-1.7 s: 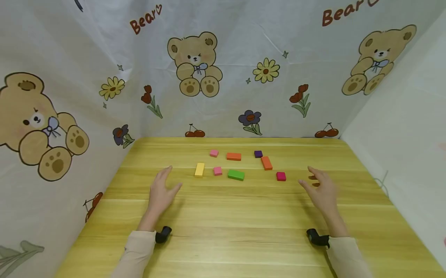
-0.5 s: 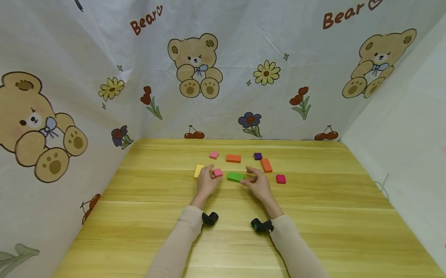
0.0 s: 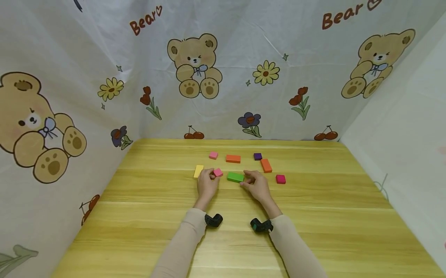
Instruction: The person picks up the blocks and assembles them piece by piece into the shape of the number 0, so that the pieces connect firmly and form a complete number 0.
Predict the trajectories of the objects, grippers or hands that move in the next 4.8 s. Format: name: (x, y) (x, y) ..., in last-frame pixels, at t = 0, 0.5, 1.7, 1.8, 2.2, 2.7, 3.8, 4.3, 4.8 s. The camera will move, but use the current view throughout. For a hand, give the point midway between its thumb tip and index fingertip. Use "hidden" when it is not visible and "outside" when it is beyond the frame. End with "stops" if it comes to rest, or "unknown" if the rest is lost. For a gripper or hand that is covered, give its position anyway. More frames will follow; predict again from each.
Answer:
pink square block: (218, 173) (218, 173) (213, 190) (212, 193) (211, 203) (215, 212) (218, 217) stops
green rectangular block: (236, 177) (236, 177) (241, 195) (240, 199) (238, 213) (236, 223) stops
left hand: (219, 174) (219, 175) (215, 192) (214, 195) (213, 206) (216, 215) (219, 220) stops
right hand: (245, 178) (244, 179) (250, 197) (249, 201) (248, 216) (246, 225) stops

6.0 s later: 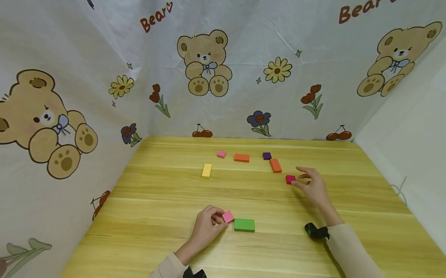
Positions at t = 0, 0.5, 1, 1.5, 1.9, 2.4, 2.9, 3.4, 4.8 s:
magenta square block: (291, 179) (291, 180) (291, 180) (291, 180) (292, 185) (282, 196) (267, 210) (262, 217) (260, 218)
right hand: (298, 175) (297, 178) (297, 179) (298, 180) (298, 187) (287, 199) (273, 213) (267, 220) (265, 222)

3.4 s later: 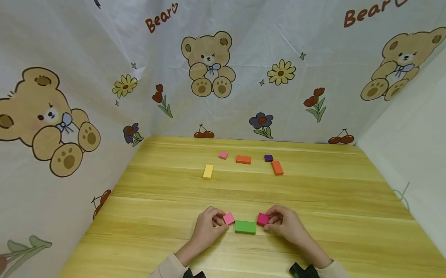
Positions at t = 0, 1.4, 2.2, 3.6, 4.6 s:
orange rectangular block: (277, 168) (277, 168) (277, 168) (277, 168) (272, 178)
right hand: (268, 223) (266, 225) (288, 190) (282, 169) (278, 178)

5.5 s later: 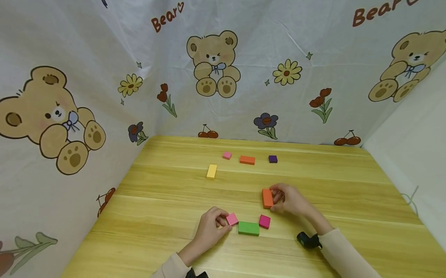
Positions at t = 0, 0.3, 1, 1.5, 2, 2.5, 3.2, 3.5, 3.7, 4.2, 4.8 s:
left hand: (233, 224) (233, 223) (233, 223) (233, 223) (233, 223) (233, 224) (233, 224) (233, 224) (233, 223) (229, 214) (211, 171)
right hand: (274, 199) (273, 203) (270, 204) (270, 205) (272, 200) (269, 213) (267, 216) stops

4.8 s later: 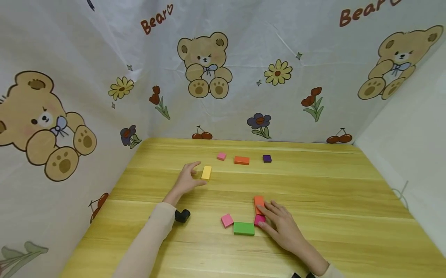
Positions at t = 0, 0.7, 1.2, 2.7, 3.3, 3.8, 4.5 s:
yellow rectangular block: (206, 173) (206, 173) (206, 173) (219, 197) (225, 202) stops
left hand: (206, 172) (208, 173) (206, 173) (220, 197) (225, 203) stops

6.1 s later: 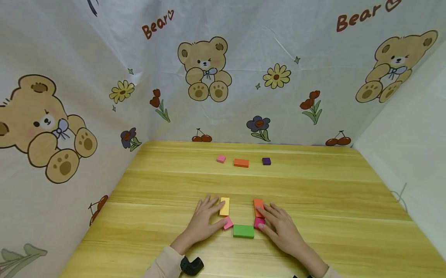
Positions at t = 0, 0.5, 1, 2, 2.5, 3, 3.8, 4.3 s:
purple square block: (266, 161) (266, 161) (266, 161) (266, 161) (265, 166) (257, 182) (254, 192) (254, 193)
right hand: (261, 217) (264, 212) (277, 165) (271, 161) (270, 166) (262, 181) (259, 192) (259, 192)

